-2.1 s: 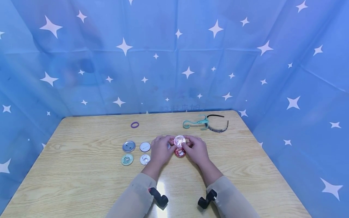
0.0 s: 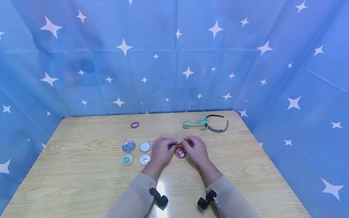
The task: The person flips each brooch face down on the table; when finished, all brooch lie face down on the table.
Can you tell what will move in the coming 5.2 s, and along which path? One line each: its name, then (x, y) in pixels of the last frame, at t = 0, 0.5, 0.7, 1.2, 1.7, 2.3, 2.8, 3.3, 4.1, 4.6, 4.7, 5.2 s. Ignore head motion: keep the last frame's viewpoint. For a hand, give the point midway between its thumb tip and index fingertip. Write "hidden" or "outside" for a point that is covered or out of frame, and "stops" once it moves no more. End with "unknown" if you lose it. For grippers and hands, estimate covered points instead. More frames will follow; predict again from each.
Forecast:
left hand: (182, 144) (184, 144) (183, 144) (183, 144) (180, 144) (185, 148) (185, 149) (184, 145) (167, 147) (144, 149) (141, 150) (126, 157)
right hand: (187, 141) (187, 141) (186, 141) (185, 143) (186, 142) (184, 143) (183, 146) (185, 143) (175, 143) (154, 149) (150, 150) (137, 156)

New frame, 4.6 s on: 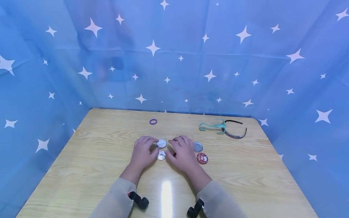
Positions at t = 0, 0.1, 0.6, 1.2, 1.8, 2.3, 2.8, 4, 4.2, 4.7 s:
left hand: (162, 145) (159, 146) (145, 151) stops
right hand: (171, 147) (167, 147) (154, 152) stops

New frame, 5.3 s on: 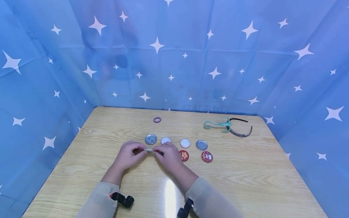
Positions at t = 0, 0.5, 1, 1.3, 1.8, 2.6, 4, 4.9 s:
left hand: (151, 151) (152, 151) (151, 153) (151, 154) (151, 154) (153, 150) (167, 155) (166, 154)
right hand: (157, 151) (157, 152) (155, 154) (154, 156) (154, 156) (174, 155) (171, 155) (171, 153)

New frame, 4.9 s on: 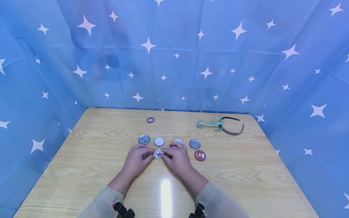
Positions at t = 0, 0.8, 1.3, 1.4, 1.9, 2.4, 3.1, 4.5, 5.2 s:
left hand: (159, 154) (159, 156) (160, 156) (160, 156) (161, 157) (160, 158) (160, 158) (182, 157) (182, 156)
right hand: (165, 153) (165, 153) (166, 154) (166, 154) (164, 158) (164, 159) (169, 155) (187, 155) (185, 156)

